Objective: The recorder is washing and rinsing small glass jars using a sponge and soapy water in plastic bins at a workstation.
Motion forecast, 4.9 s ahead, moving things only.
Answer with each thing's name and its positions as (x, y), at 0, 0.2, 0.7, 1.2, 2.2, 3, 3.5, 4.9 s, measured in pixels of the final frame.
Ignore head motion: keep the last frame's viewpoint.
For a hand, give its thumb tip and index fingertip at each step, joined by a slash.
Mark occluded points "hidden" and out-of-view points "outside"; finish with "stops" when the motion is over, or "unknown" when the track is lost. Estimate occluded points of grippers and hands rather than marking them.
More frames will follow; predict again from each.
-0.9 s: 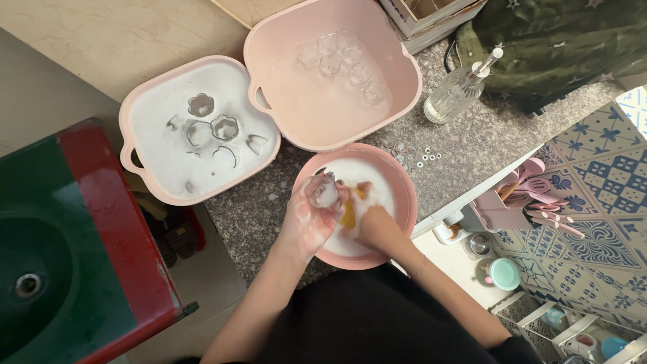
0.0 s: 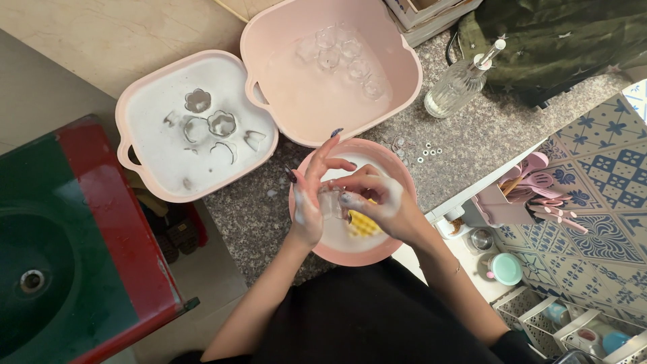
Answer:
small clear glass jar: (332, 202) (337, 206) (333, 193) (336, 190) (342, 187) (349, 175) hidden (341, 176)
yellow and green sponge: (362, 220) (362, 220) (354, 197) (357, 199) (368, 186) (372, 178) (353, 177) (361, 176)
left hand: (288, 172)/(334, 136) (294, 174)/(342, 137) (322, 168)/(334, 166) (313, 161)/(341, 168) (327, 174)/(346, 175) (345, 163)/(352, 147) (330, 164)/(344, 165) (328, 164)/(347, 170)
right hand: (345, 201)/(335, 189) (352, 190)/(346, 193) (346, 230)/(342, 191) (361, 205)/(353, 177) (371, 168)/(362, 164) (369, 174)/(367, 153) (346, 199)/(350, 152) (357, 173)/(351, 145)

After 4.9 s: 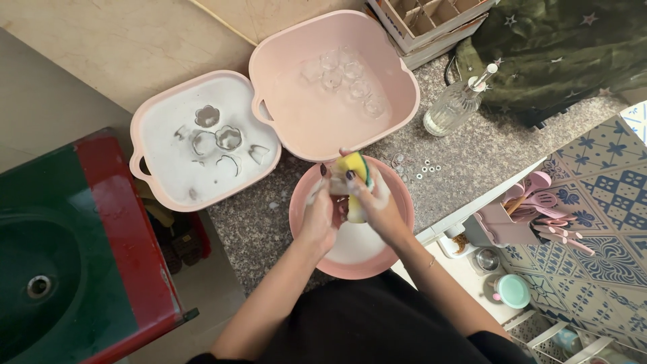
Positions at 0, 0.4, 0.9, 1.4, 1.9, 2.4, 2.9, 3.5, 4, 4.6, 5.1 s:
small clear glass jar: (339, 185) (335, 185) (329, 185) (341, 188) (331, 181) (353, 187) (353, 192) (361, 192) hidden hidden (333, 196)
yellow and green sponge: (356, 184) (344, 203) (348, 201) (357, 190) (353, 189) (366, 192) (369, 203) (357, 182) (348, 194) (339, 186) (348, 188)
left hand: (326, 174)/(345, 180) (325, 180)/(345, 183) (332, 179)/(322, 157) (328, 173)/(335, 155) (312, 162)/(330, 151) (349, 189)/(346, 171) (371, 199)/(362, 177) (354, 193)/(358, 175) (331, 186)/(331, 166) (327, 180)/(335, 165) (319, 178)/(338, 166)
right hand: (352, 181)/(347, 155) (337, 220)/(332, 184) (340, 200)/(330, 171) (357, 171)/(346, 156) (347, 194)/(337, 165) (366, 162)/(338, 151) (372, 164)/(355, 167) (370, 157)/(343, 147) (348, 176)/(337, 156) (335, 179)/(336, 156) (344, 180)/(339, 154)

